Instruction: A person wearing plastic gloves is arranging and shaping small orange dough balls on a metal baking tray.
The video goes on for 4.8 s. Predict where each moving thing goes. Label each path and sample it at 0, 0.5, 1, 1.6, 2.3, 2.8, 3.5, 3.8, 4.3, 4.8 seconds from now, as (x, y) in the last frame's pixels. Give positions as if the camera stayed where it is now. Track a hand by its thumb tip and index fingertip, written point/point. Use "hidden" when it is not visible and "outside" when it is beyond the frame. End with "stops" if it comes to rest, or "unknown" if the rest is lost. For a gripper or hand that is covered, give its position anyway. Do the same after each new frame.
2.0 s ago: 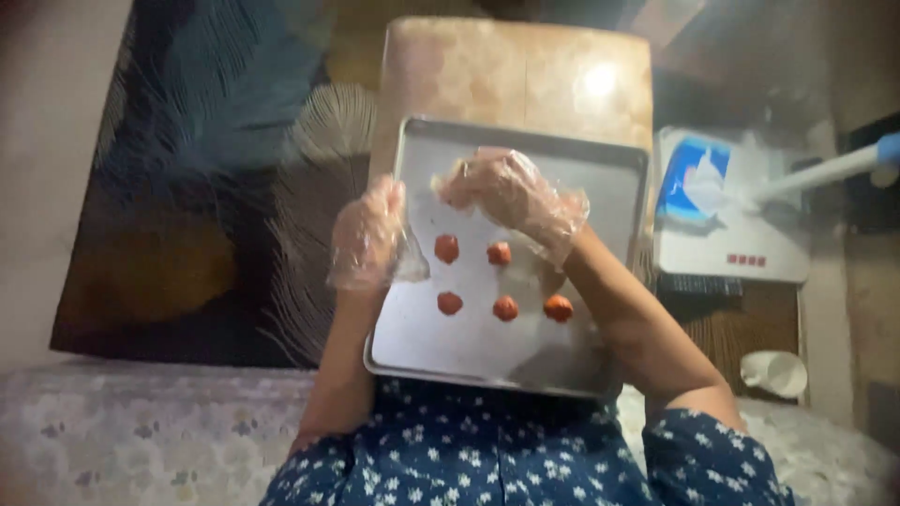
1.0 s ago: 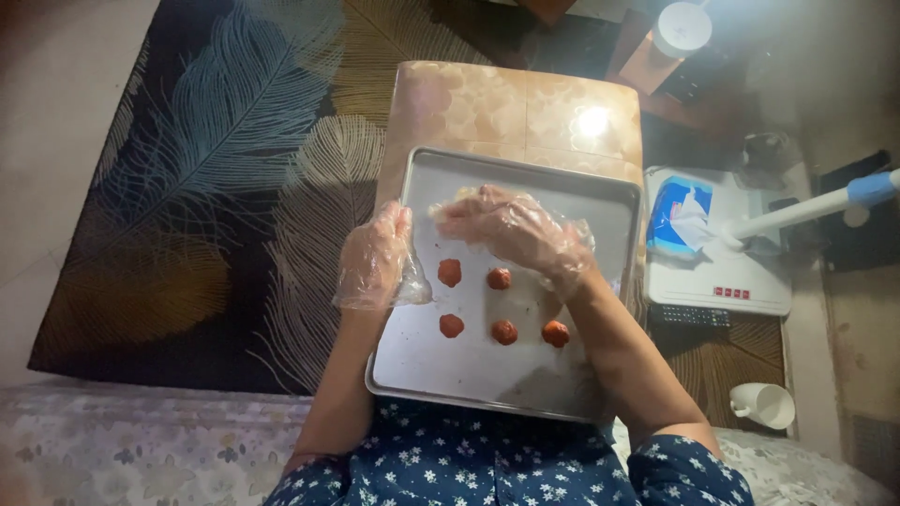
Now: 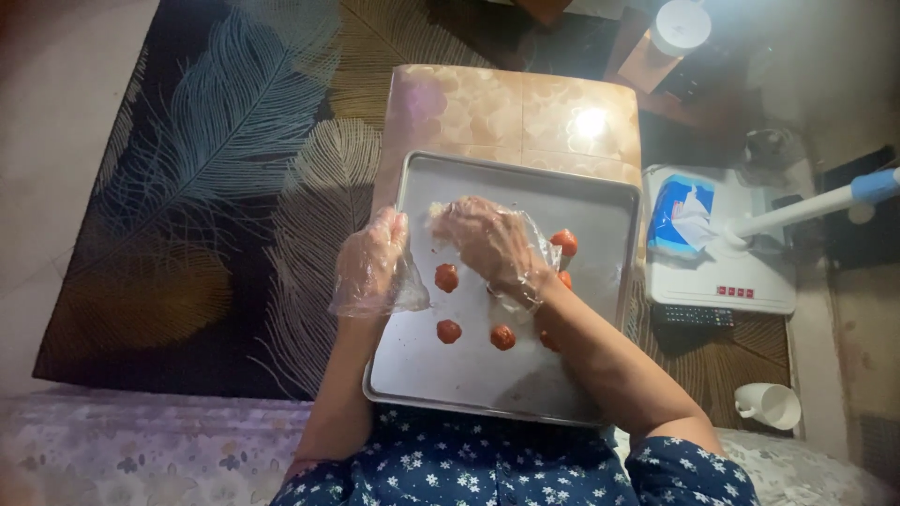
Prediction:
right hand: (447, 223)/(441, 230) (460, 222)/(433, 227) (458, 214)/(450, 227) (462, 230)/(445, 229) (496, 227)/(479, 216) (560, 243)/(541, 224) (562, 239)/(562, 228) (570, 230)/(562, 237) (590, 231)/(569, 249) (584, 232)/(568, 259)

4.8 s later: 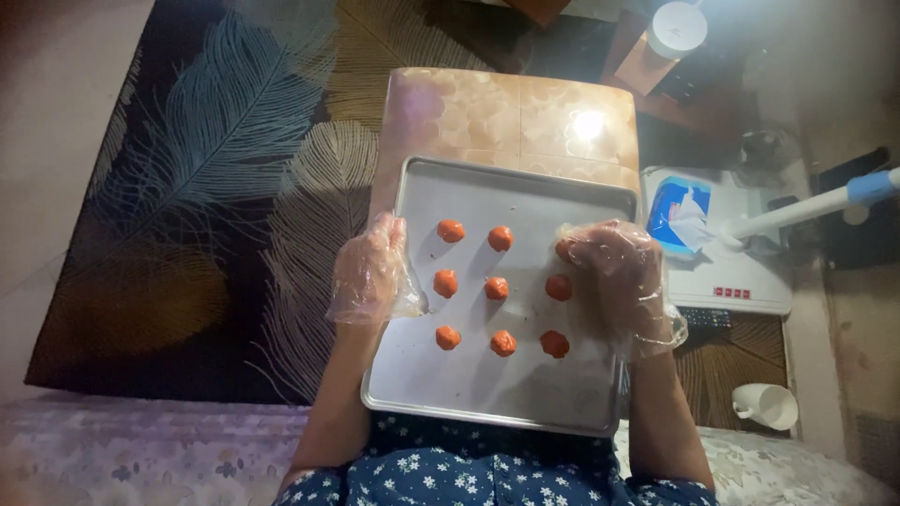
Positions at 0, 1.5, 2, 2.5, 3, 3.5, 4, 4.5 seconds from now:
left hand: (400, 225)/(395, 249) (403, 227)/(396, 247) (402, 225)/(395, 247) (403, 217)/(398, 230) (402, 225)/(394, 247) stops
right hand: (586, 239)/(569, 266) (558, 244)/(569, 247) (561, 242)/(559, 251) (574, 272)/(564, 248) (546, 244)/(529, 230) (520, 257)/(505, 241) (566, 246)/(569, 252) (552, 260)/(553, 262)

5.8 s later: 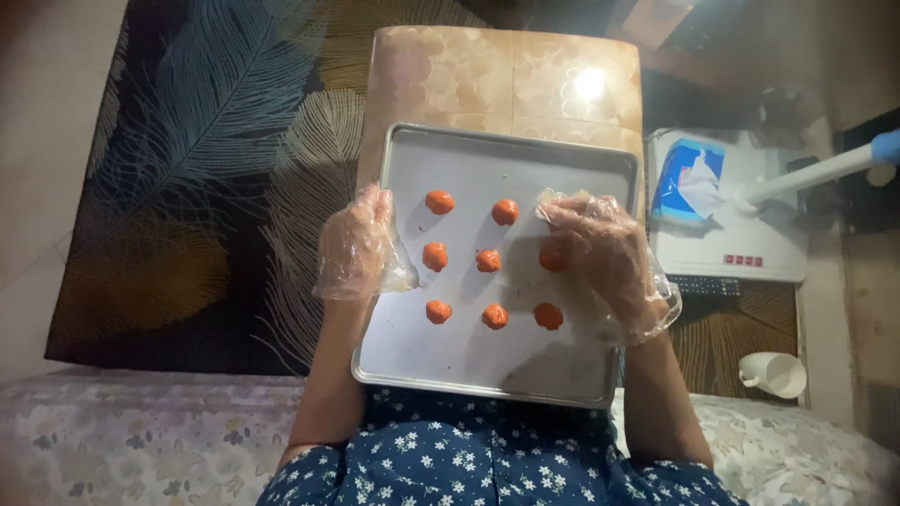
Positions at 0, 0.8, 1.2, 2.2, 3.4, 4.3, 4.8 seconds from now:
right hand: (552, 217)/(543, 220) (550, 210)/(542, 211) (549, 213)/(543, 213) (544, 282)/(532, 264) (532, 252)/(530, 252) (534, 251)/(530, 253) (544, 242)/(534, 244)

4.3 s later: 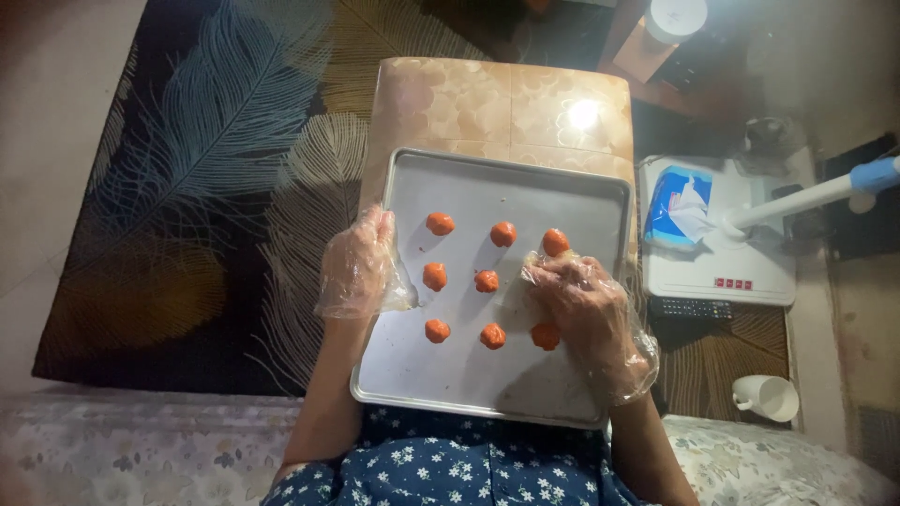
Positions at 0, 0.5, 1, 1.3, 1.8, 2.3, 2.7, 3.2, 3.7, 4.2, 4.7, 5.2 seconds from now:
right hand: (532, 276)/(528, 278) (542, 269)/(532, 270) (540, 269)/(530, 276) (531, 278)/(527, 277) (535, 273)/(529, 275) (536, 273)/(530, 275) (537, 271)/(533, 276) (539, 273)/(533, 279) (546, 283)/(539, 281) (542, 284)/(549, 294) (548, 291)/(549, 290) (572, 307)/(558, 278)

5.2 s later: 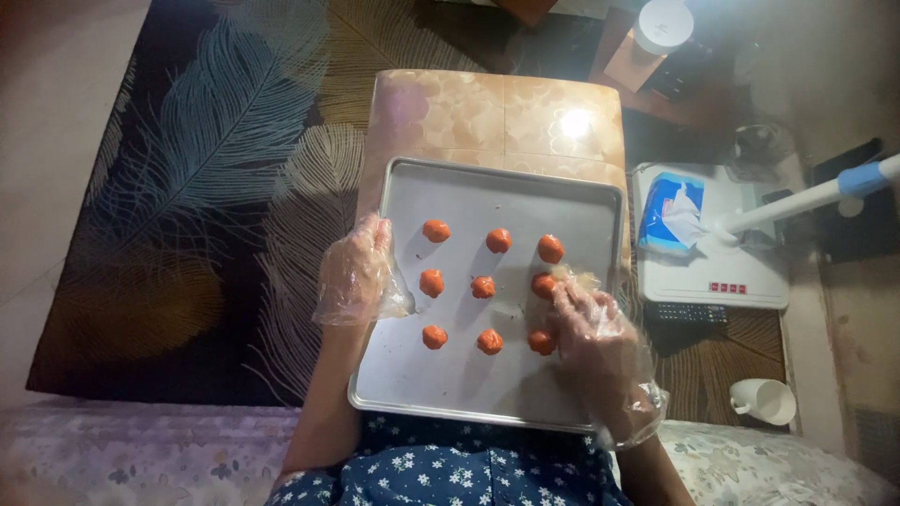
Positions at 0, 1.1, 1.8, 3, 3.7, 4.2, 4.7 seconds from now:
left hand: (383, 230)/(375, 252) (388, 226)/(382, 250) (386, 222)/(379, 221) (379, 231)/(359, 239) (385, 224)/(375, 241) (369, 236)/(362, 260) (369, 245)/(360, 266)
right hand: (570, 310)/(556, 282) (550, 280)/(534, 279) (531, 332)/(532, 270) (526, 331)/(524, 326) (487, 317)/(486, 325) (485, 323)/(486, 329) (508, 334)/(465, 314)

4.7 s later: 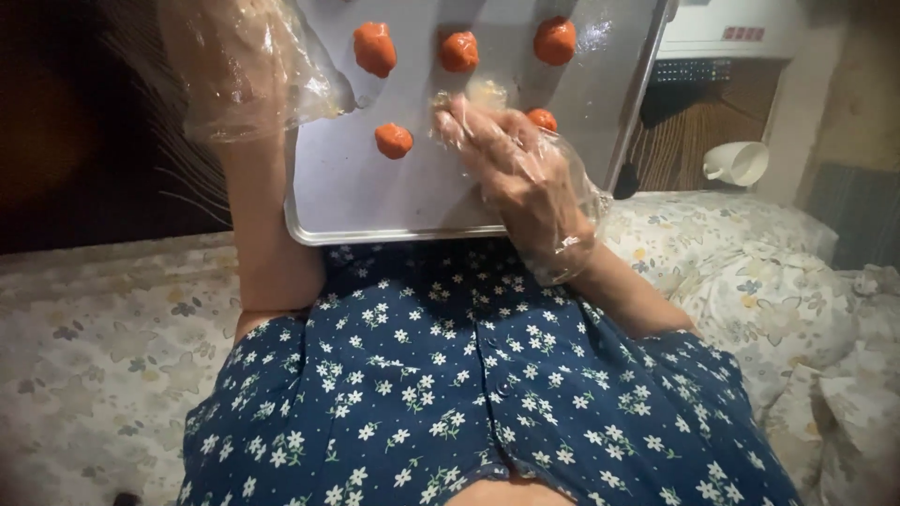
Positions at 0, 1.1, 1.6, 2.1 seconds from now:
left hand: outside/(253, 42) outside/(295, 24) outside outside
right hand: (503, 137)/(442, 114) (465, 143)/(417, 109) (393, 213)/(371, 196) (419, 84)/(404, 84)

